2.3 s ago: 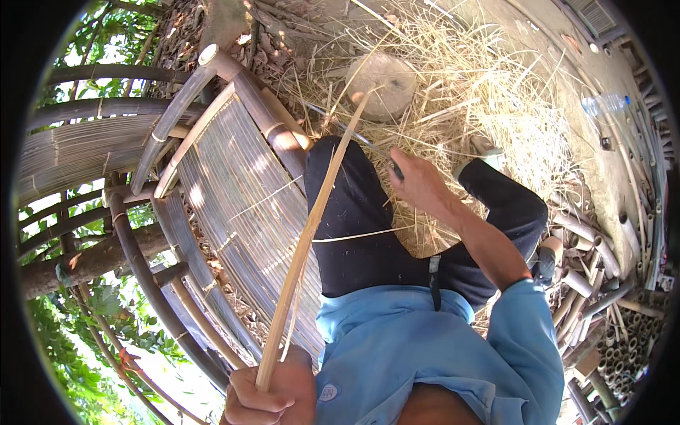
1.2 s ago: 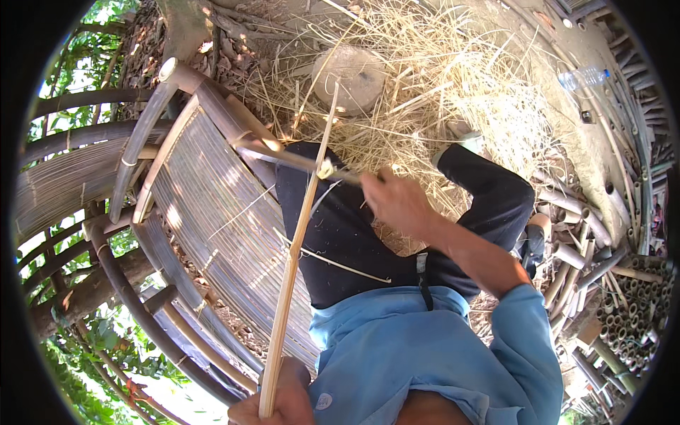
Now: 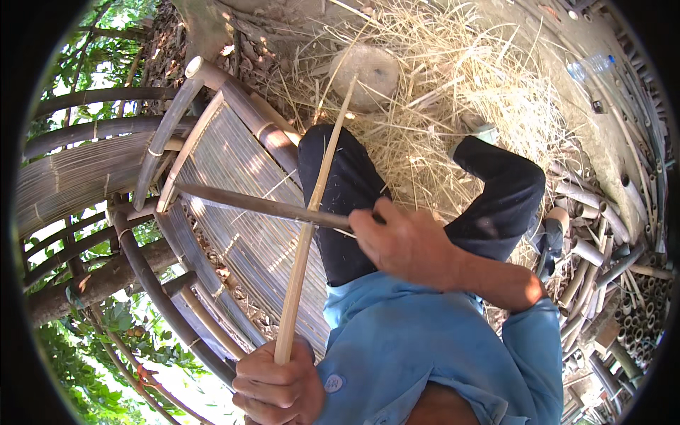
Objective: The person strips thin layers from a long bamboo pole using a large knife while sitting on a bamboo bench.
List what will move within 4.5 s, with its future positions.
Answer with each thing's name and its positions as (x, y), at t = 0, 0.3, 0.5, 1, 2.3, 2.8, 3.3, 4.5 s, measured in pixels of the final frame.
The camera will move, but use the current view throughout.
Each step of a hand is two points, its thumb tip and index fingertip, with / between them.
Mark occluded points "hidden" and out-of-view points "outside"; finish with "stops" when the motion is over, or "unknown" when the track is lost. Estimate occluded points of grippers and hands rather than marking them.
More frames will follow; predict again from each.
long bamboo strip: (309, 225) (308, 222) (312, 206) (300, 111) (327, 108) (326, 108) (313, 78) hidden
large knife with black handle: (287, 210) (305, 203) (358, 137) (382, 102) (355, 105) (376, 105) (385, 98) (374, 104)
left hand: outside outside outside (178, 310)/(204, 235) (176, 70)/(224, 54) (169, 72)/(219, 51) (142, 18)/(204, 3) unknown
right hand: (363, 241)/(362, 227) (373, 224)/(376, 217) (400, 166)/(396, 153) (390, 123)/(396, 116) (376, 115)/(382, 112) (393, 126)/(399, 125) (392, 117)/(399, 112) (384, 114)/(389, 112)

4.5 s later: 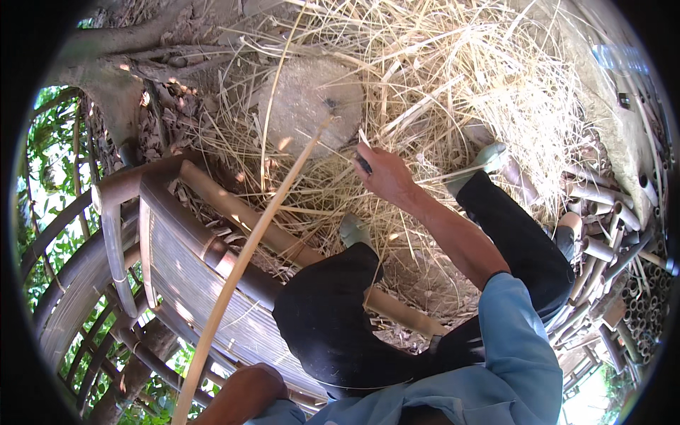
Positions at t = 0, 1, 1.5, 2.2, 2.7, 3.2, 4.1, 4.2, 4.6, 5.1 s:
long bamboo strip: hidden (242, 250) (246, 281) (277, 312) (223, 276) (232, 223) (244, 208) stops
large knife with black handle: (338, 149) (358, 131) (373, 127) (495, 140) (407, 86) (389, 94) (360, 91) (351, 80) (354, 88) (356, 86)
right hand: (355, 162)/(361, 158) (363, 169)/(371, 165) (361, 157)/(370, 161) (405, 172)/(441, 162) (372, 135)/(390, 130) (399, 134)/(408, 119) (369, 121)/(382, 110) (368, 119)/(382, 107) (367, 126)/(381, 118) (371, 126)/(386, 117)

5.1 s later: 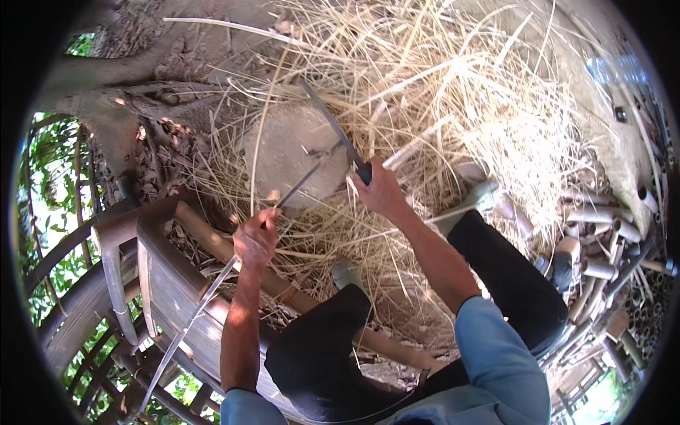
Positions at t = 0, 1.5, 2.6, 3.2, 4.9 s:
long bamboo strip: (233, 261) (304, 283) (299, 280) (290, 286) (265, 329)
large knife with black handle: (340, 133) (318, 208) (320, 207) (320, 219) (314, 192)
left hand: (273, 207)/(271, 209) (305, 269)/(314, 281) (297, 271)/(306, 283) (298, 275)/(303, 287) (263, 343)/(256, 332)
right hand: (357, 175)/(372, 164) (352, 229)/(358, 222) (360, 219)/(364, 214) (361, 225)/(367, 220) (304, 221)/(320, 212)

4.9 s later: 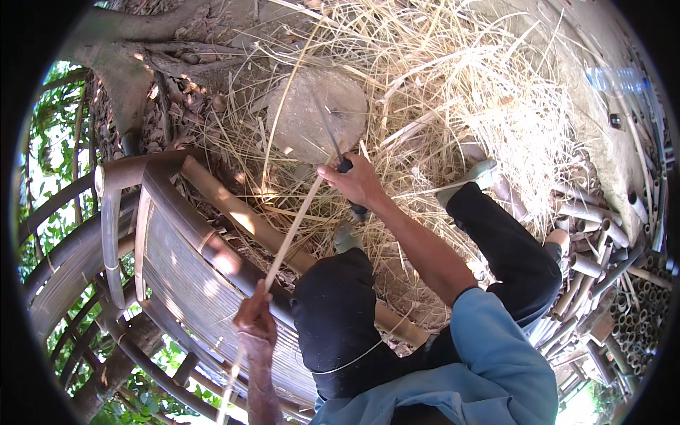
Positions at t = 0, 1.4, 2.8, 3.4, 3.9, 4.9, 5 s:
long bamboo strip: (272, 276) (278, 201) (142, 311) (160, 384) hidden hidden hidden
large knife with black handle: (336, 147) (320, 131) (308, 148) (593, 76) (555, 224) (376, 290) (358, 305)
left hand: (267, 292)/(262, 278) (253, 231)/(264, 195) (265, 278)/(261, 249) (137, 394)/(124, 381) unknown
right hand: (323, 171)/(338, 167) (347, 162)/(358, 152) (320, 220)/(345, 185) (521, 247)/(558, 217) (405, 306)/(447, 288) (333, 341)/(355, 321) (331, 347)/(347, 327)

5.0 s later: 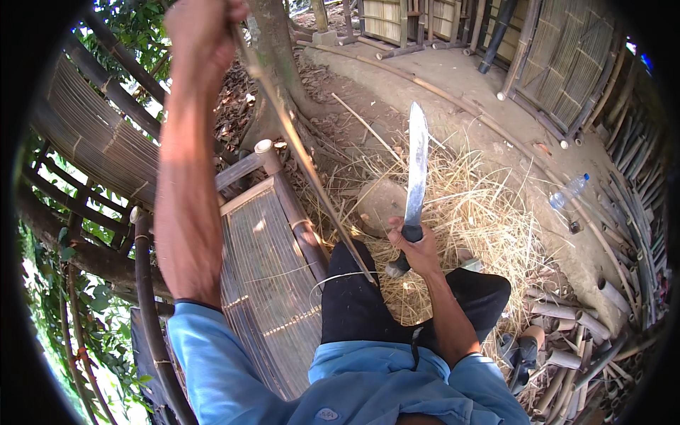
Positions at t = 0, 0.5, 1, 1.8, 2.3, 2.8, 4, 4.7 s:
long bamboo strip: (242, 51) (173, 68) (165, 100) (376, 156) (394, 191) (390, 201) (290, 62) (291, 195)
large knife with black handle: (414, 191) (432, 180) (433, 171) (417, 189) (414, 177) (498, 157) hidden (464, 216)
left hand: outside outside (203, 13)/(201, 22) (368, 208)/(360, 207) (311, 248)/(310, 269) (269, 278)/(265, 297) (278, 86)/(269, 88) (244, 201)/(264, 183)
right hand: (390, 233)/(398, 229) (434, 217)/(442, 220) (434, 207)/(436, 213) (423, 218)/(428, 223) (455, 188)/(463, 193) (499, 176)/(501, 182) (484, 227)/(491, 230) (467, 198)/(451, 203)

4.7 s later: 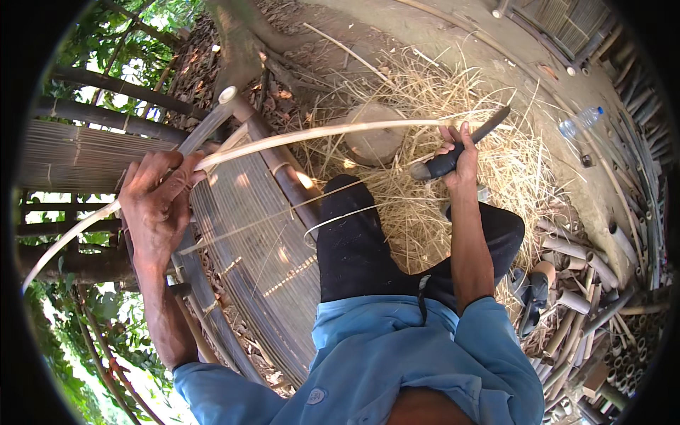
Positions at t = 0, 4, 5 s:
long bamboo strip: (244, 151) hidden (154, 234)
large knife with black handle: (465, 143) (390, 116) (388, 63)
right hand: (468, 123)/(449, 128) (393, 146)/(408, 137) (361, 153)/(379, 134)

